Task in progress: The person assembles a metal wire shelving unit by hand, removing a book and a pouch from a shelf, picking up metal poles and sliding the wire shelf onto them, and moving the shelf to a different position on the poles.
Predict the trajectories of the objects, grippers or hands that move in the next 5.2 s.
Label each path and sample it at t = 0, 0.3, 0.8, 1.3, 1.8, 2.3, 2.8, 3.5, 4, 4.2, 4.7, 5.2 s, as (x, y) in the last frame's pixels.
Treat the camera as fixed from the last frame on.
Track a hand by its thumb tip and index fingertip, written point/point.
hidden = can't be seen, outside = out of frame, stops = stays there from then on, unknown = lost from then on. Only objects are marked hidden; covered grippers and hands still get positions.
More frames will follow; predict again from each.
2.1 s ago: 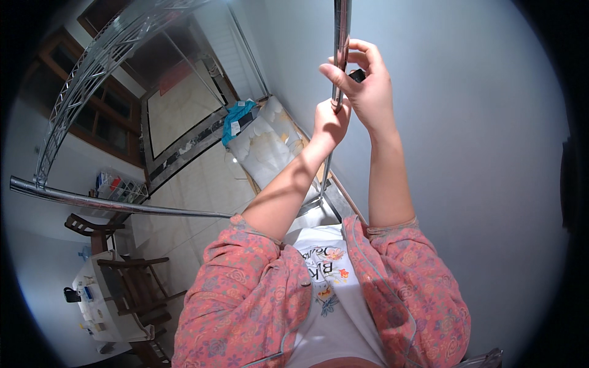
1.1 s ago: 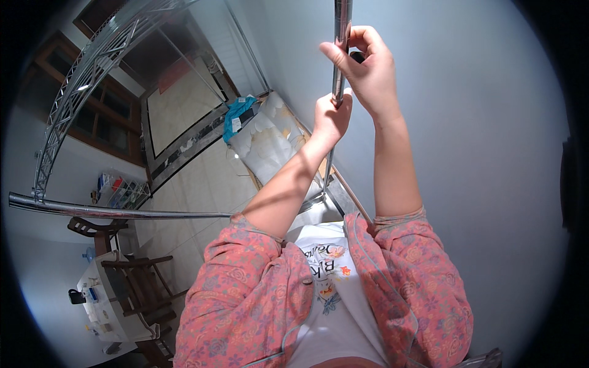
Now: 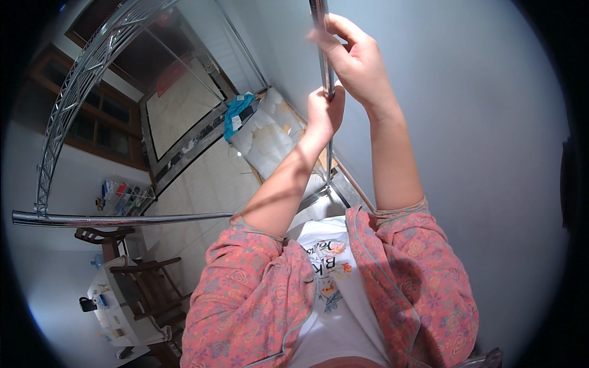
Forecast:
chrome pole section with thick black cap: (321, 23) (320, 24) (322, 28) (317, 31) (401, 55) (421, 129) (423, 139) (422, 142) (424, 146) (424, 148) (417, 149) (358, 157)
small black plastic sleeve: (346, 44) (346, 43) (342, 35) (365, 76) (383, 116) (396, 153) (395, 164) (395, 166) (396, 172) (396, 173) (393, 174) (354, 183)
left hand: (340, 85)/(338, 102) (339, 85)/(337, 102) (337, 85)/(335, 104) (340, 84)/(337, 105) (340, 91)/(334, 105) (349, 97)/(327, 102) (330, 97)/(324, 98) (316, 94)/(316, 89) (310, 94)/(309, 91) (314, 96)/(314, 88) (328, 108)/(315, 93) (294, 139)/(281, 116)
right hand: (309, 36)/(315, 33) (309, 36)/(314, 29) (310, 24)/(312, 22) (312, 16)/(297, 12) (377, 58)/(383, 43) (378, 142)/(383, 130) (379, 156)/(384, 145) (379, 159)/(382, 148) (381, 165)/(383, 153) (381, 165)/(383, 155) (378, 168)/(380, 156) (339, 182)/(339, 174)

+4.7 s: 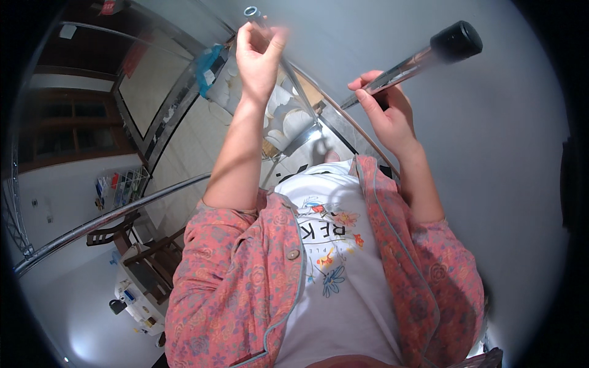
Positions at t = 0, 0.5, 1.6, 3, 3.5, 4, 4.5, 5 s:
chrome pole section with thick black cap: (408, 68) (334, 84) (119, 255) (80, 222) (79, 232) (77, 239) (87, 245) (82, 247)
chrome pole section with flat end plug: (74, 235) (74, 235) (74, 235) (46, 175) (61, 192) (54, 197) (58, 205) (55, 204)
small black plastic sleeve: (381, 100) (334, 116) (181, 166) (171, 179) (170, 182) stops
left hand: (285, 33)/(268, 21) (241, 77)/(223, 56) (94, 246)/(94, 229) (74, 227)/(84, 203) (71, 235)/(79, 204) (62, 236)/(75, 216) (65, 246)/(84, 231) (62, 242)/(81, 227)
right hand: (361, 94)/(362, 80) (315, 117)/(314, 107) (164, 162)/(168, 169) (167, 186)/(162, 181) (165, 185)/(161, 180) (162, 190)/(161, 183) (161, 198)/(163, 189) (164, 192)/(165, 186)

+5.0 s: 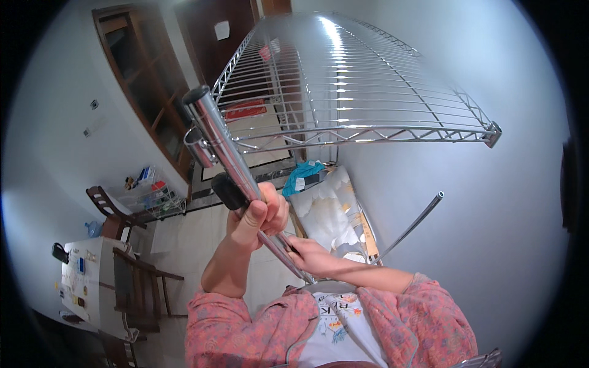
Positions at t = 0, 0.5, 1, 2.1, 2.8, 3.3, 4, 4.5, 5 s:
chrome pole section with thick black cap: (263, 236) (262, 232) (266, 229) (250, 234) (245, 235) (241, 237) (241, 238) (237, 229) (235, 231)
chrome pole section with flat end plug: (232, 161) (211, 155) (197, 165) (232, 158) (235, 165) (241, 179) (245, 176) (249, 176) (240, 167)
small black plastic sleeve: (294, 249) (294, 244) hidden (291, 215) (290, 223) (294, 224) (296, 224) (294, 223) (300, 222)
left hand: (254, 207)/(268, 218) (251, 190)/(261, 207) (251, 183)/(252, 184) (265, 202)/(257, 170) (270, 207)/(255, 177) (269, 208)/(252, 184) (261, 203)/(252, 177) (261, 197)/(247, 172) (260, 199)/(247, 175)
right hand: (287, 253)/(289, 248) (282, 258)/(280, 248) (287, 206)/(280, 202) (277, 236)/(274, 217) (276, 242)/(274, 226) (278, 243)/(274, 226) (277, 239)/(270, 221) (278, 237)/(272, 220) (280, 228)/(272, 205)

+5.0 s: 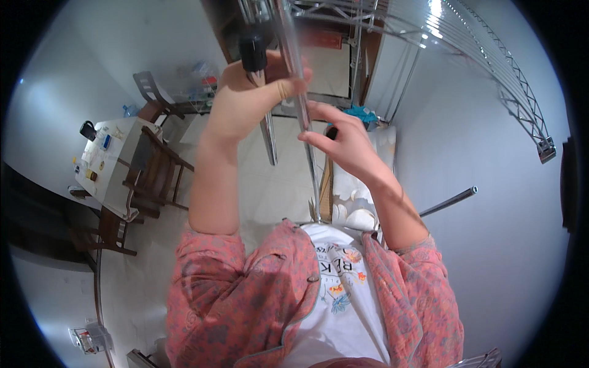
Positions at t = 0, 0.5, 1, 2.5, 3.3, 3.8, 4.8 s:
chrome pole section with thick black cap: (263, 109) (266, 115) (271, 106) (278, 96) (285, 101) (277, 92) (281, 91)
chrome pole section with flat end plug: (292, 55) (290, 35) (296, 33) (307, 50) (305, 59) (307, 58) (310, 55)
chrome wire shelf: (442, 32) (424, 12) (435, 4) (506, 58) (514, 67) (519, 69) (521, 71)
small black plastic sleeve: (331, 132) (428, 71) (430, 58) hidden hidden hidden hidden
left hand: (300, 85)/(295, 62) (301, 83)/(302, 52) (304, 78)/(302, 57) (307, 70)/(322, 40) (318, 62)/(309, 38) (308, 65)/(318, 40) (312, 60)/(320, 42)
right hand: (309, 130)/(310, 105) (438, 31)/(411, 29) (439, 14)/(407, 14) outside outside outside outside

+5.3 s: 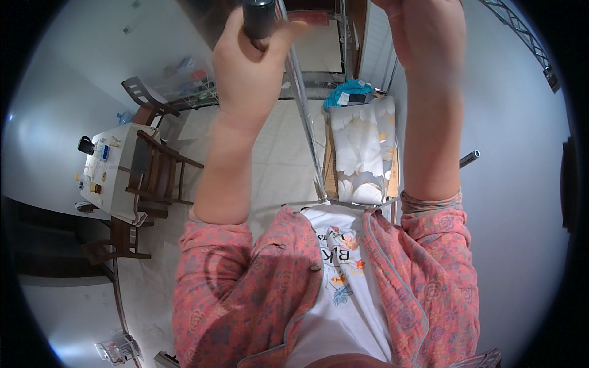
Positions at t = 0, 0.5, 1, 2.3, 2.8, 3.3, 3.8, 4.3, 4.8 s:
chrome pole section with thick black cap: (260, 37) (211, 58) (223, 47) (222, 56) (223, 58) (228, 56) (227, 56) (214, 64) (228, 57)
chrome pole section with flat end plug: (289, 46) (240, 2) (249, 2) (289, 25) (289, 29) (291, 28) (291, 29) (283, 31) (296, 31)
left hand: (295, 17)/(277, 29) (203, 11)/(196, 3) outside outside outside outside outside outside outside
right hand: outside outside outside (282, 71)/(293, 56) (282, 78)/(297, 60) (285, 76)/(295, 49) (286, 77)/(294, 46) (286, 80)/(296, 58) (284, 81)/(295, 43)

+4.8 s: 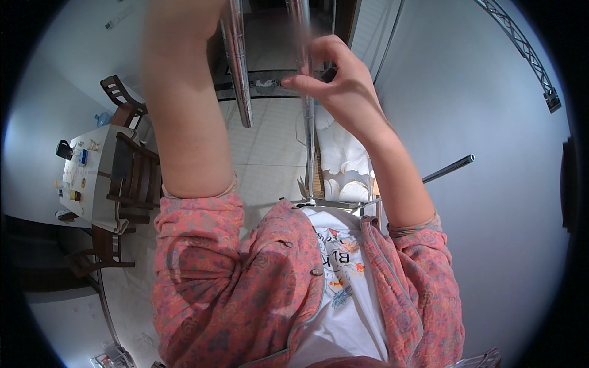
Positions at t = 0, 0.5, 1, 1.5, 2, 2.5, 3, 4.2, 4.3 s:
chrome pole section with thick black cap: (236, 53) (225, 57) (227, 56) (217, 63) (232, 59) (245, 66) (232, 67) (333, 156) (334, 160)
chrome pole section with flat end plug: (300, 28) (293, 28) (294, 28) (285, 29) (300, 33) (345, 45) (302, 49) (322, 129) (324, 126)
chrome wire shelf: (515, 37) (517, 34) (516, 33) (516, 29) (519, 41) (518, 52) outside outside outside
small black plastic sleeve: (328, 75) (321, 77) (322, 80) (314, 79) (332, 68) (363, 105) (345, 142) (359, 190) (363, 187)
right hand: (288, 83)/(300, 41) (288, 79)/(299, 38) (286, 79)/(299, 56) (281, 78)/(296, 60) (302, 64)/(295, 40) (336, 100)/(328, 73) (332, 141)/(322, 117) (344, 200)/(330, 179) (348, 194)/(335, 176)

